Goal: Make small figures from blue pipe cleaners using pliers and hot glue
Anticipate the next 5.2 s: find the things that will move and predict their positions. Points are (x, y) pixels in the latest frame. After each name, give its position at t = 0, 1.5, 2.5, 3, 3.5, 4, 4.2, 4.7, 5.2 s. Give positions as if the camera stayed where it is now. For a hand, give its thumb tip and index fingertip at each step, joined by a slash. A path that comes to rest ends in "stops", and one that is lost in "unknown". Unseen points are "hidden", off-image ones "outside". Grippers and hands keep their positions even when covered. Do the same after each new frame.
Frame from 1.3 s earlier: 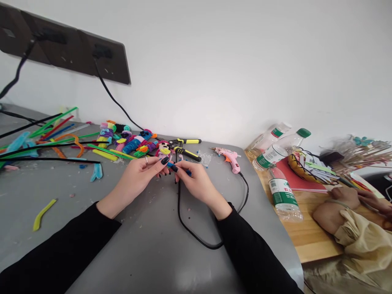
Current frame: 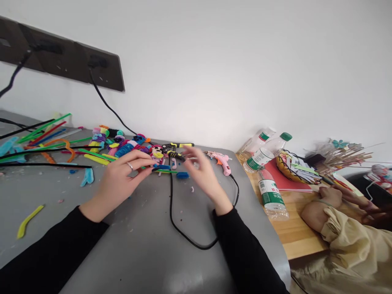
pink hot glue gun: (221, 160) (176, 158) (174, 158) (174, 158) (176, 158) (177, 158) (179, 156) (181, 156) (183, 156)
folded blue pipe cleaner piece: (161, 167) (156, 176) stops
left hand: (152, 165)/(158, 167) (151, 170)/(151, 174) stops
right hand: (189, 160)/(185, 149) (184, 167)/(186, 161) (182, 167)/(184, 164) (184, 167)/(186, 167) (186, 166)/(187, 166) (188, 166)/(190, 166) (189, 165)/(191, 165) (190, 164)/(193, 165) (191, 164)/(193, 160)

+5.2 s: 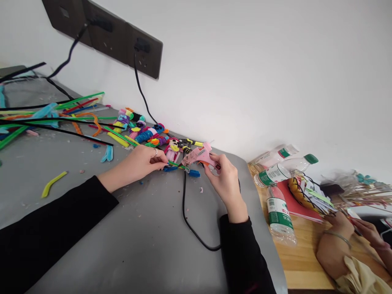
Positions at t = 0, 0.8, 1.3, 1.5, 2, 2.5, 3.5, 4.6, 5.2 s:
pink hot glue gun: (201, 155) (226, 165) (229, 165) stops
folded blue pipe cleaner piece: (170, 168) (177, 167) (180, 175) (179, 175) (180, 174) (180, 172) (179, 173) (177, 174) (173, 164)
left hand: (167, 164)/(165, 167) (170, 161)/(169, 161) (172, 167)/(174, 168) (174, 168)/(175, 170) (178, 173)/(180, 172) (179, 174)/(179, 169) (177, 170)/(179, 172) (176, 172)/(179, 174) (171, 162)/(174, 164)
right hand: (207, 164)/(210, 161) (216, 159)/(218, 156) (179, 177)/(178, 173) (178, 178)/(178, 174) (181, 175)/(181, 175) (180, 175)/(181, 175) (179, 175)/(177, 174) (180, 175)/(178, 179) (200, 161)/(194, 155)

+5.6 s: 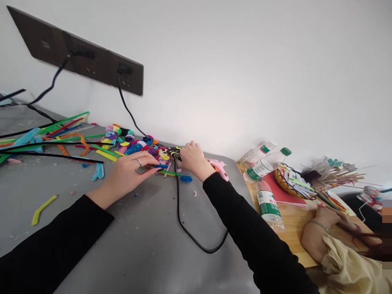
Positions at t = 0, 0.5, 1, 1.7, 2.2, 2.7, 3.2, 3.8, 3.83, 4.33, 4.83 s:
yellow and black pliers: (175, 152) (192, 132) (202, 136) (164, 165) (160, 167) (160, 165) (160, 166) (160, 166) (160, 167) (160, 167) (163, 165)
folded blue pipe cleaner piece: (160, 167) (157, 154) (144, 142) (137, 139) (142, 141) (143, 138) (143, 137) (141, 137) (141, 136) (142, 138) (144, 138)
left hand: (160, 166)/(161, 167) (153, 156)/(151, 155) (140, 143)/(136, 143) (134, 141)/(131, 142) (137, 142)/(133, 144) (137, 141)/(136, 143) (138, 139)/(141, 144) (138, 139)/(141, 147) (138, 139)/(141, 147) (140, 140)/(142, 147) (144, 144)/(151, 146)
right hand: (182, 160)/(182, 156) (201, 147)/(197, 145) (200, 167)/(198, 155) (168, 194)/(176, 173) (161, 195)/(166, 163) (161, 191)/(165, 166) (161, 191)/(165, 167) (162, 194)/(164, 169) (162, 195)/(164, 169) (161, 193)/(163, 169) (162, 189)/(166, 167)

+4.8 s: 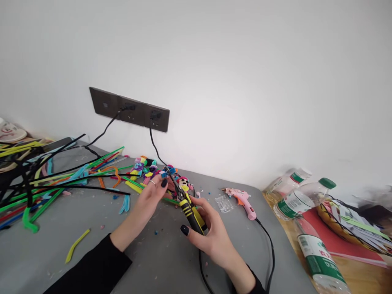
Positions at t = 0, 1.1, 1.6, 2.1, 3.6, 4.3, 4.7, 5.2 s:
yellow and black pliers: (184, 199) (179, 208) (183, 220) (183, 227) (186, 223) (211, 199) stops
folded blue pipe cleaner piece: (168, 172) (162, 178) (159, 208) (159, 225) (160, 213) (204, 177) (211, 174) (209, 173)
left hand: (169, 180)/(173, 179) (192, 225)/(196, 202) (196, 236)/(201, 212) (198, 241)/(202, 212) (204, 240)/(203, 203) (180, 199)/(186, 200) (179, 193)/(173, 167) (172, 187)/(173, 169)
right hand: (184, 230)/(187, 202) (185, 237)/(193, 192) (192, 241)/(192, 197) (192, 241)/(187, 204) (194, 243)/(189, 199) (209, 212)/(206, 196) stops

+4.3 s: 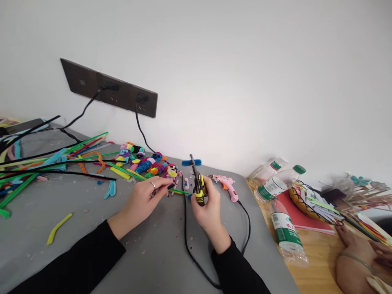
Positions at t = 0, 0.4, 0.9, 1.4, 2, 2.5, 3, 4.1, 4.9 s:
yellow and black pliers: (198, 183) (201, 182) (200, 181) (194, 182) (182, 190) (181, 191) (193, 180) stops
folded blue pipe cleaner piece: (192, 163) (199, 160) (197, 159) (188, 159) (170, 168) (166, 170) (186, 158) (183, 159) (181, 157)
left hand: (168, 183)/(174, 184) (166, 177)/(161, 153) (159, 171)/(161, 155) (159, 174)/(166, 159) (152, 170)/(166, 157) (155, 174)/(166, 161) (147, 168)/(145, 157) (150, 165)/(153, 168) (152, 167)/(153, 172)
right hand: (195, 195)/(193, 180) (195, 194)/(193, 182) (194, 194)/(193, 182) (190, 198)/(189, 189) (182, 213)/(174, 199) (180, 214)/(173, 201) (192, 203)/(183, 189) (189, 201)/(186, 189) (191, 198)/(189, 188)

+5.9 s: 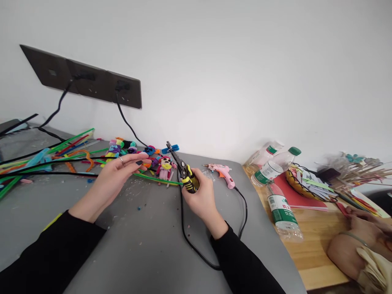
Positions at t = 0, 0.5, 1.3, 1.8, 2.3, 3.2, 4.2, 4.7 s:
yellow and black pliers: (184, 171) (184, 171) (184, 173) (183, 173) (180, 175) (177, 177) (175, 177) (180, 174)
folded blue pipe cleaner piece: (170, 149) (170, 149) (169, 149) (168, 150) (164, 153) (157, 157) (153, 157) (161, 153)
left hand: (143, 161)/(147, 157) (144, 168)/(147, 172) (124, 187)/(125, 183) unknown

